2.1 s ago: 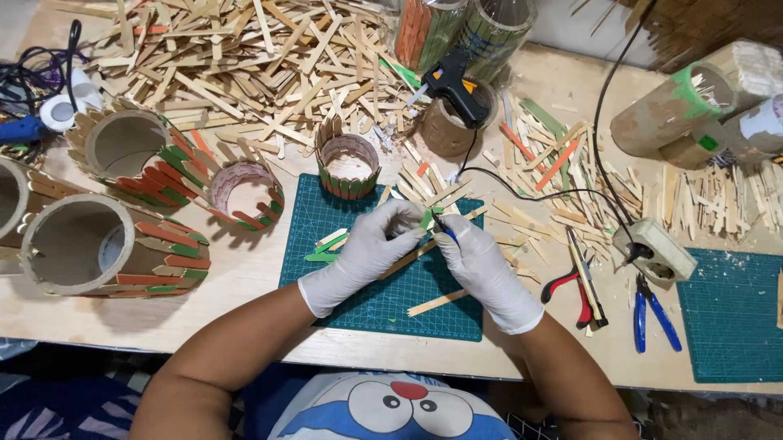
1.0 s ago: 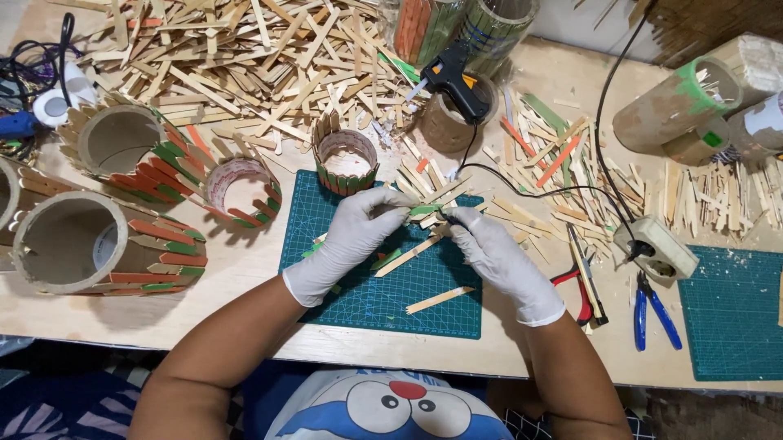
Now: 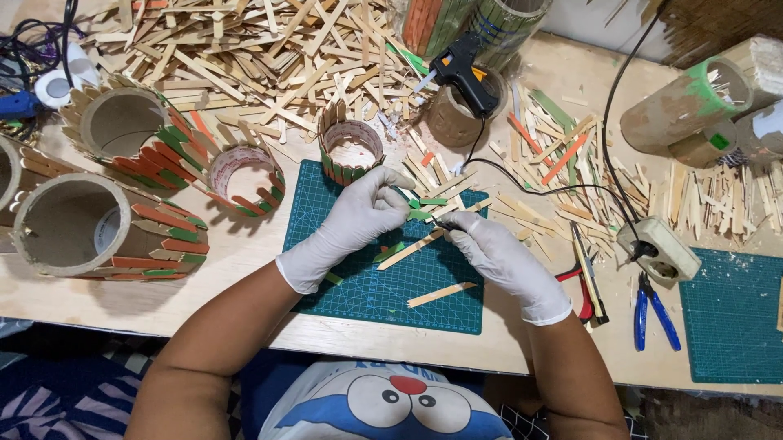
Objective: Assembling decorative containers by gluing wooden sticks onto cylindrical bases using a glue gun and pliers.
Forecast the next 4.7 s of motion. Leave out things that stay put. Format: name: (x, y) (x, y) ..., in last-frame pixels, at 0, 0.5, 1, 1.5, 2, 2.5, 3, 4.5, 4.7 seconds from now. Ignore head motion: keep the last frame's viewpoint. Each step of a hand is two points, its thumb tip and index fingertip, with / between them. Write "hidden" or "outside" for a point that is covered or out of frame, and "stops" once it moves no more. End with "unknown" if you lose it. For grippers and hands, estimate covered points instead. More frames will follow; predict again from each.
blue-handled cutters: (445, 226) (456, 233) (450, 232) (449, 232) (446, 227) (458, 225) (471, 197) (539, 321) (523, 332)
short green stick piece: (418, 215) (419, 217) (420, 218) (420, 219) (420, 214) (425, 220) (431, 200) (347, 250) (345, 249)
left hand: (398, 214)/(405, 185) (400, 217)/(409, 186) (401, 219)/(411, 189) (400, 220)/(410, 189) (401, 218)/(410, 187) (415, 214)/(407, 234) (420, 207)/(430, 208) (344, 267)/(330, 274) (354, 258)/(312, 245)
right hand: (451, 227)/(436, 219) (443, 240)/(436, 221) (443, 234)/(432, 222) (444, 234)/(434, 224) (441, 235)/(440, 226) (453, 232)/(460, 221) (444, 204)/(447, 194) (526, 313)/(528, 300) (485, 338)/(512, 314)

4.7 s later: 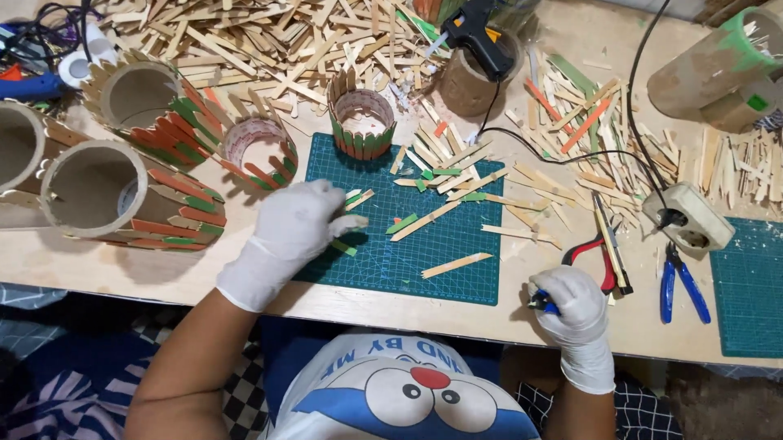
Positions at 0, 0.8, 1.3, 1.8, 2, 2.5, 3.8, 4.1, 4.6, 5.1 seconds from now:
blue-handled cutters: (542, 302) (527, 293) (527, 288) (523, 284) (522, 284) (561, 305) hidden hidden hidden (573, 396)
long green craft stick: hidden hidden hidden hidden hidden hidden (559, 162) (515, 151) (481, 177) (480, 173)
plain wooden stick with jagged end: (456, 264) (456, 264) (456, 264) (456, 264) (475, 247) hidden (464, 241) stops
pointed plain wooden stick: (426, 220) (426, 220) (426, 220) (445, 268) (454, 261) hidden (442, 242) stops
left hand: (368, 228)/(327, 216) (343, 216)/(356, 201) (336, 214)/(343, 204) (432, 277)/(434, 248) (441, 262)/(434, 252) (497, 244)/(493, 223) (534, 176)/(539, 172) (512, 172)/(517, 151) (462, 199)/(477, 177) (463, 191)/(475, 185)
right hand: (503, 309)/(531, 284) (511, 288)/(512, 274) (501, 292)/(511, 270) (509, 283)/(516, 264) (508, 281)/(513, 262) (551, 310)/(566, 301) (621, 372)/(633, 379) (610, 360)/(623, 356) (536, 364)/(542, 360) (563, 408)/(537, 393)

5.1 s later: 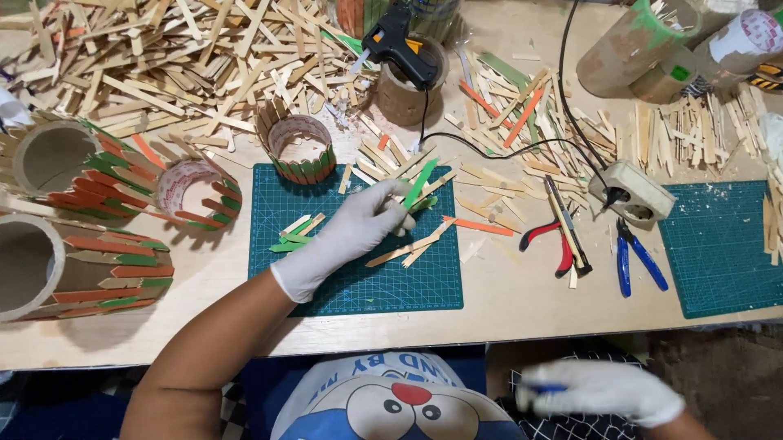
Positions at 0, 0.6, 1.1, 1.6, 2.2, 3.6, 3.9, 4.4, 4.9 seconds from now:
blue-handled cutters: (544, 389) (438, 218) (427, 221) (425, 226) (423, 228) (402, 210) (395, 209) (413, 228) (405, 212)
long green craft stick: (418, 185) (393, 194) (399, 201) (400, 204) (398, 208) (394, 187) (385, 191) (403, 199) (385, 207)
left hand: (404, 206)/(416, 196) (377, 230)/(391, 190) (375, 231)/(391, 198) (374, 232)/(390, 200) (369, 236)/(388, 205) (380, 211)/(389, 221) (377, 211)/(387, 221) (381, 217)/(387, 230) (383, 219)/(393, 227)
right hand: (534, 404)/(513, 390) (422, 234)/(412, 200) (416, 236)/(396, 208) (416, 238)/(398, 212) (414, 243)/(399, 223) (397, 216)/(400, 206) (411, 225)/(415, 207) (401, 229)/(407, 229) (421, 224)/(425, 204)

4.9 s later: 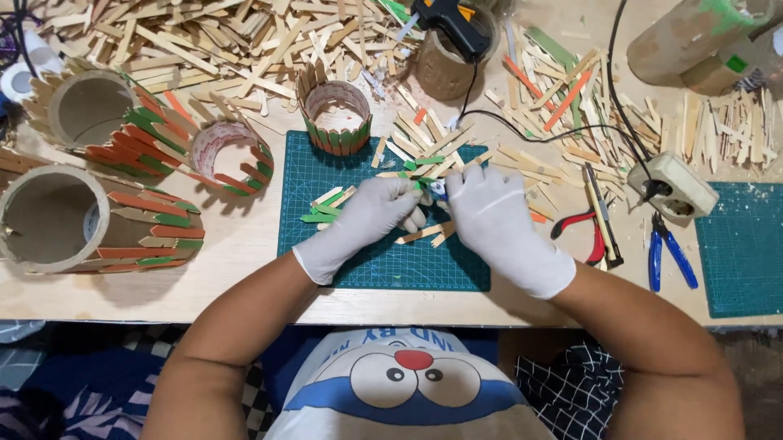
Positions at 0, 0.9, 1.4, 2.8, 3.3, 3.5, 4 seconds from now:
blue-handled cutters: (440, 189) (461, 219) (451, 216) (446, 193) (448, 191) (445, 191) (437, 190)
long green craft stick: (422, 182) (444, 191) (434, 186) (419, 170) (420, 170) (420, 172) (404, 170)
left hand: (419, 194)/(428, 203) (440, 199)/(449, 168) (442, 197)/(441, 183) (410, 170)/(405, 166) stops
right hand: (456, 202)/(462, 182) (447, 232)/(446, 213) (438, 227)/(445, 210) (434, 198)/(434, 172) (435, 194)/(434, 183) (433, 194)/(434, 189) (430, 190)/(423, 198)

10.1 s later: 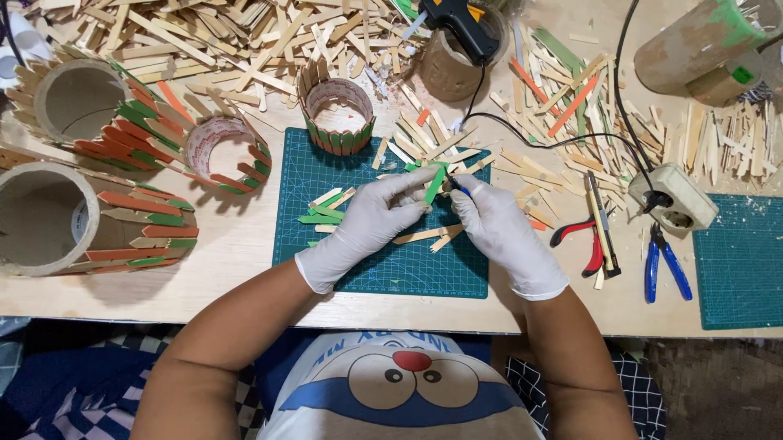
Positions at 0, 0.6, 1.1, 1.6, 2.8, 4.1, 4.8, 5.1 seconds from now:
blue-handled cutters: (459, 187) (456, 186) (455, 188) (455, 179) (454, 189) (442, 191) (444, 193) (442, 186)
left hand: (425, 208)/(430, 169) (428, 207)/(430, 167) (427, 207)/(430, 169) (427, 205)/(431, 168) (428, 202)/(429, 177) (419, 195)/(420, 187) stops
right hand: (457, 192)/(449, 191) (454, 188)/(446, 194) (452, 184)/(447, 192) (443, 183)/(445, 174) (441, 189)/(441, 182) (436, 194)/(429, 189) (436, 195)/(437, 193) (435, 187)/(432, 188)

